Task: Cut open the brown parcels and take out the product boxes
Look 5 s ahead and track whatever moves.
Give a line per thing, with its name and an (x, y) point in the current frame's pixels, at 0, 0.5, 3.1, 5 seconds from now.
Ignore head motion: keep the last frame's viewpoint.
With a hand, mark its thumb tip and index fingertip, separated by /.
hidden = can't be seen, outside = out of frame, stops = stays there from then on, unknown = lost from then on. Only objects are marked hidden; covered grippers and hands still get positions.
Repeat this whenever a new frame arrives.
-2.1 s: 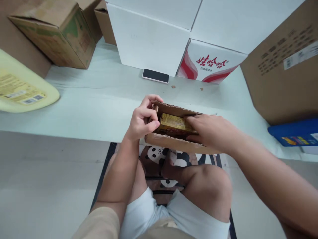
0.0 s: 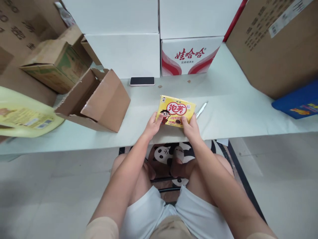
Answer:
plain brown cardboard parcel: (94, 102) (94, 102) (94, 102) (209, 73)
yellow snack box: (176, 112) (181, 32) hidden (187, 68)
left hand: (163, 112)/(164, 113) (157, 49)/(158, 50) (182, 122)/(176, 124) (178, 128)/(179, 132)
right hand: (181, 115)/(185, 112) (188, 44)/(190, 42) unknown

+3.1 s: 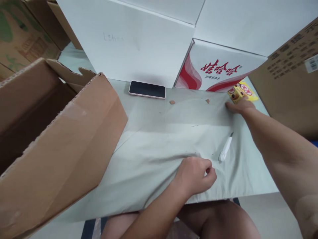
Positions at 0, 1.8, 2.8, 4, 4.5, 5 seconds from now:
plain brown cardboard parcel: (57, 143) (309, 121) (264, 82) (255, 85) stops
brown parcel with green coconut print: (24, 40) (24, 40) (24, 40) outside (27, 45) (192, 125)
left hand: (212, 171)/(204, 176) (209, 186)/(207, 187) (201, 169)/(196, 181) unknown

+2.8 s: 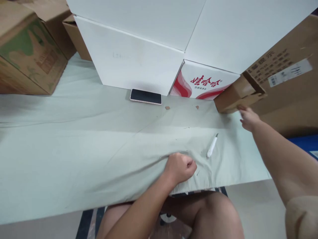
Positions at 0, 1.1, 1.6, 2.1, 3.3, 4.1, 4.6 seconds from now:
plain brown cardboard parcel: (239, 93) (233, 96) stops
white utility knife: (212, 146) (212, 146) (212, 146) (212, 146) hidden outside outside
brown parcel with green coconut print: (29, 53) (31, 55) (50, 56) (184, 127) (168, 141) (202, 158) (212, 165)
right hand: (235, 110)/(230, 109) outside (14, 80)/outside (212, 143)/(203, 130) (221, 145)/(213, 137) outside outside/(273, 236)

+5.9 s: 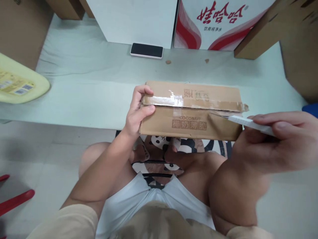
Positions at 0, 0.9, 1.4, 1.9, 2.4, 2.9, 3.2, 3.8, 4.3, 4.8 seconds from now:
white utility knife: hidden (278, 130) (273, 141) (226, 146) (221, 149) (224, 143) (226, 140) (225, 140) (223, 144) outside
brown parcel with green coconut print: (191, 111) (188, 108) (188, 105) stops
left hand: (155, 111)/(151, 96) (154, 102)/(138, 88) (145, 96)/(141, 96) (170, 138)/(168, 120) (165, 133)/(159, 132) (117, 98)/(130, 122) (139, 108)/(143, 110) (153, 111)/(159, 105) (168, 129)/(159, 120) (139, 100)/(144, 104)

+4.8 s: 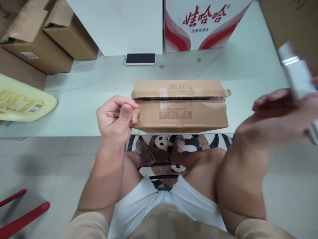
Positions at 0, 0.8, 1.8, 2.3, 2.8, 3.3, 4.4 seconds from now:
brown parcel with green coconut print: (180, 106) (171, 109) (158, 126) (150, 118) (153, 115) (156, 119) (123, 127)
left hand: (130, 106)/(137, 109) (122, 94)/(115, 93) (133, 129)/(139, 123) (110, 133)/(121, 121) (110, 136)/(116, 115) (122, 141)/(115, 125) (124, 131)/(117, 121)
right hand: (286, 93)/(265, 85) (217, 101)/(212, 101) (214, 130)/(175, 132) (207, 129)/(178, 130) (214, 122)/(213, 131) (223, 118)/(219, 118) unknown

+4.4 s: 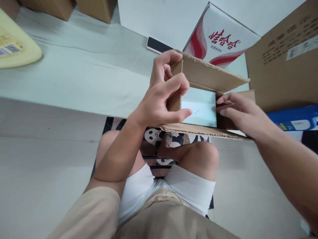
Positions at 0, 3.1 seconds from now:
left hand: (186, 108)/(182, 98) (195, 115)/(184, 96)

